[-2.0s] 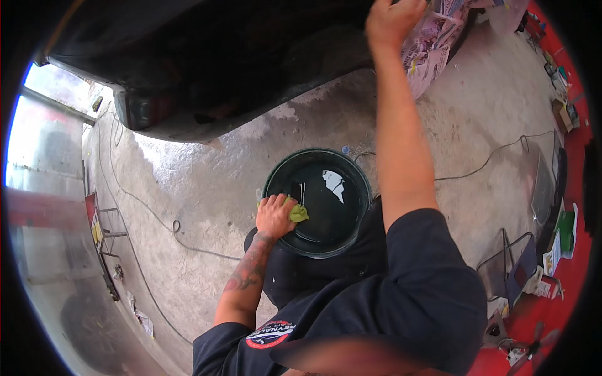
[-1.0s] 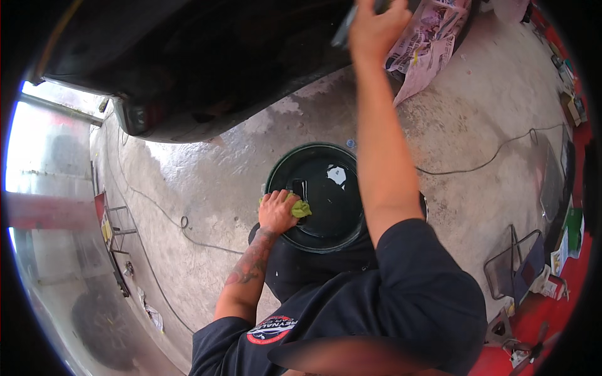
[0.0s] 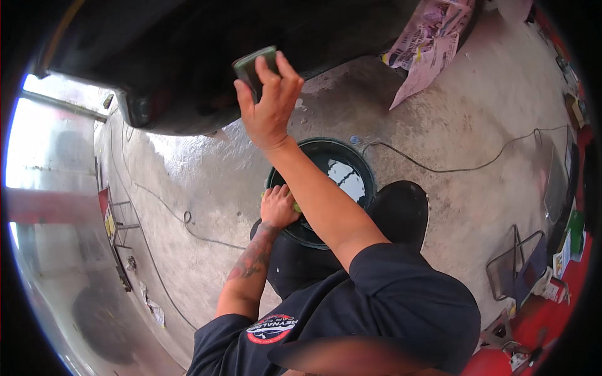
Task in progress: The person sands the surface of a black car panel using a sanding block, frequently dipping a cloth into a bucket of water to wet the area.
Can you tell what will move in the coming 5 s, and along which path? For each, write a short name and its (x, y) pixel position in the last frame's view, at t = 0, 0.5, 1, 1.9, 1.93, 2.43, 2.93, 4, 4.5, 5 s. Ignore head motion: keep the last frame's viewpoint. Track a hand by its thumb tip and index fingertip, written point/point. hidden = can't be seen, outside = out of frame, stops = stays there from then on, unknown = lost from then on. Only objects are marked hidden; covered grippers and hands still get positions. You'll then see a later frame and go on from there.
sanding block wrapped in gray sandpaper: (257, 69) (391, 1) outside outside outside outside outside (374, 39) (366, 64) (371, 34)
right hand: (243, 74)/(266, 49) outside outside outside outside outside outside (380, 10)/(395, 14) (372, 40)/(376, 44) (377, 10)/(392, 13)

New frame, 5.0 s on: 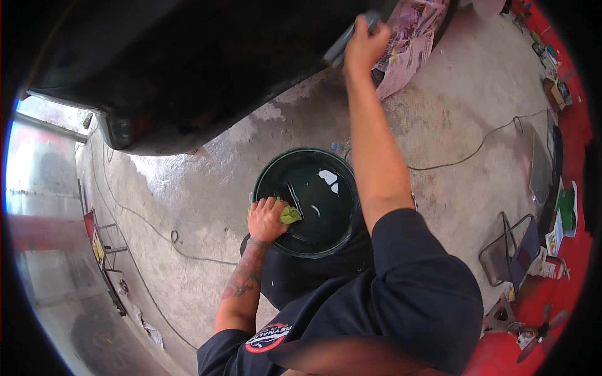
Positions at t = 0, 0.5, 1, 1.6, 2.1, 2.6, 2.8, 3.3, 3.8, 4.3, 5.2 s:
sanding block wrapped in gray sandpaper: (349, 39) (360, 23) outside outside (354, 2) (291, 44) (216, 96) (192, 124) (281, 190) (283, 195) (285, 189)
yellow-green cloth: (289, 214) (288, 215) (290, 213) (290, 211) (290, 211) (293, 211) (292, 210) (289, 210) (275, 204) (271, 203) (277, 203)
left hand: (283, 218)/(285, 204) (282, 216)/(285, 202) (285, 215)/(287, 201) (287, 214)/(288, 201) (288, 213)/(288, 200) (290, 213)/(290, 200) (290, 213)/(289, 201) (287, 213)/(286, 197) (284, 203)/(252, 173) (283, 201)/(260, 178) (286, 201)/(256, 173)
right hand: (355, 15)/(369, 17) (350, 12)/(370, 4) outside outside outside (273, 34)/(301, 14) (208, 103)/(217, 73) (205, 137)/(196, 113) (261, 187)/(270, 181) (273, 183)/(267, 185) (270, 184)/(271, 182)

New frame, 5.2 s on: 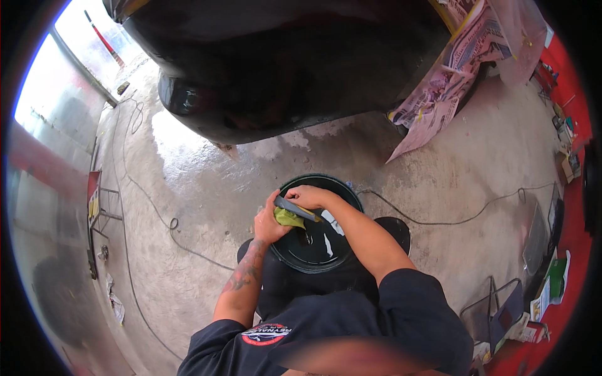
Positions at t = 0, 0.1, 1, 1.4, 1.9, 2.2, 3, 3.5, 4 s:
sanding block wrapped in gray sandpaper: (296, 209) (296, 208) (300, 182) (291, 196) (322, 220) (292, 200) (280, 192) (324, 163) (403, 38)
yellow-green cloth: (287, 218) (287, 218) (302, 232) (307, 254) (292, 216) (256, 182) outside outside (290, 212)
left hand: (295, 219)/(276, 186) (295, 219)/(275, 186) (299, 232)/(298, 214) (316, 259)/(309, 245) (293, 204)/(291, 196) (255, 182)/(242, 159) (379, 1)/outside outside (283, 213)/(290, 200)
right hand: (284, 201)/(285, 199) (283, 199)/(285, 199) (306, 187)/(302, 171) (297, 202)/(295, 190) (291, 207)/(289, 208) (292, 205)/(296, 198) (283, 197)/(284, 187) (310, 148)/(306, 138) (390, 36)/(405, 24)

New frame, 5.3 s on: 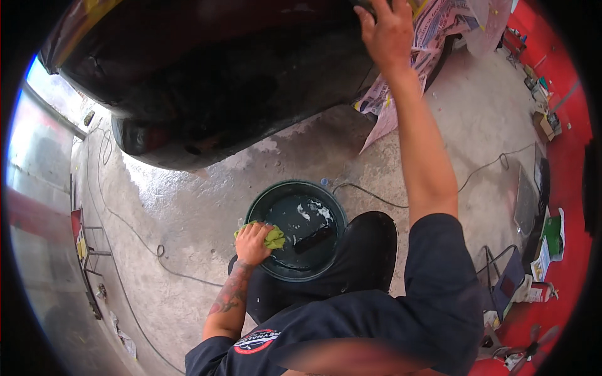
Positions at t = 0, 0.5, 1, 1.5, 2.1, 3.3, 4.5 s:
sanding block wrapped in gray sandpaper: (369, 6) (394, 13) (372, 15) (350, 19) (376, 24) (388, 19) outside
right hand: (368, 5)/outside (375, 1)/outside (357, 8)/outside (339, 13)/outside (356, 20)/(364, 4) (370, 7)/outside outside

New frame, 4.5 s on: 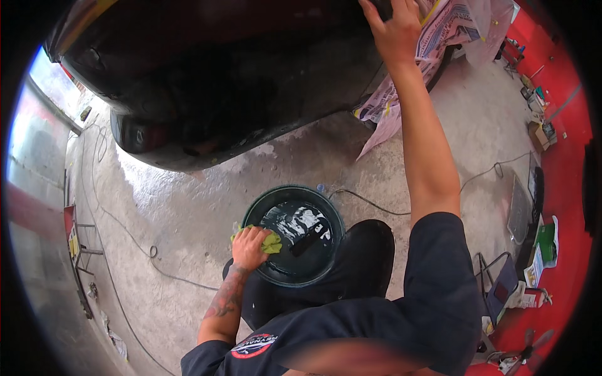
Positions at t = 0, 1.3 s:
sanding block wrapped in gray sandpaper: (382, 9) outside
right hand: (370, 1)/outside outside

